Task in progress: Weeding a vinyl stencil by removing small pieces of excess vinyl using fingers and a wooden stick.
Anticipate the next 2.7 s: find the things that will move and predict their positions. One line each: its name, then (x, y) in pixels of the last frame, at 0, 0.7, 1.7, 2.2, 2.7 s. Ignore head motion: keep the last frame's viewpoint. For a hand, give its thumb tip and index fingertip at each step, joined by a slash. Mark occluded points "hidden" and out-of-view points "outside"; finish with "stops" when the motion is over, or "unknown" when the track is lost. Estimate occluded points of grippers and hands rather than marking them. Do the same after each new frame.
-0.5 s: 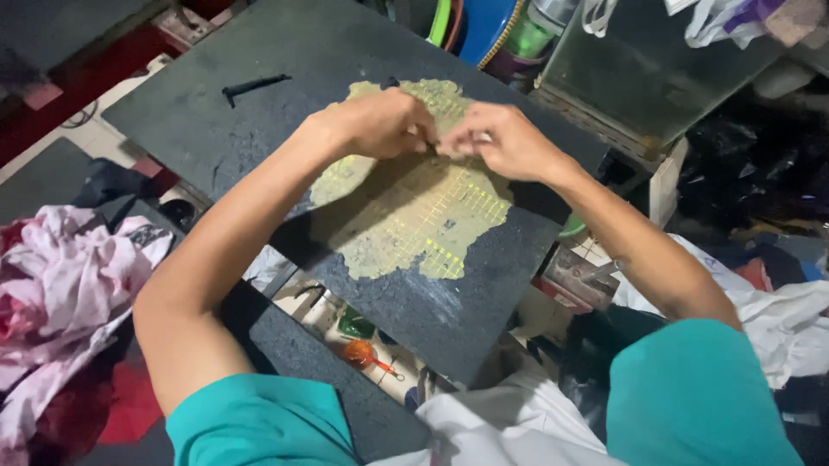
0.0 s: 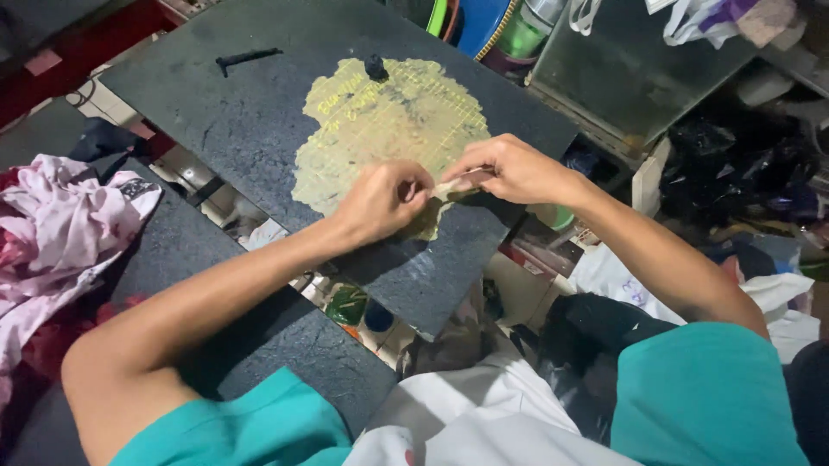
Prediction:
left hand: (427, 200)/(432, 192) (442, 203)/(447, 201) (435, 207)/(442, 206) (432, 219)/(440, 215) (439, 217)/(444, 212)
right hand: (459, 180)/(443, 181) (474, 182)/(461, 189) (488, 182)/(477, 196) (489, 188)/(481, 199) (498, 190)/(476, 202)

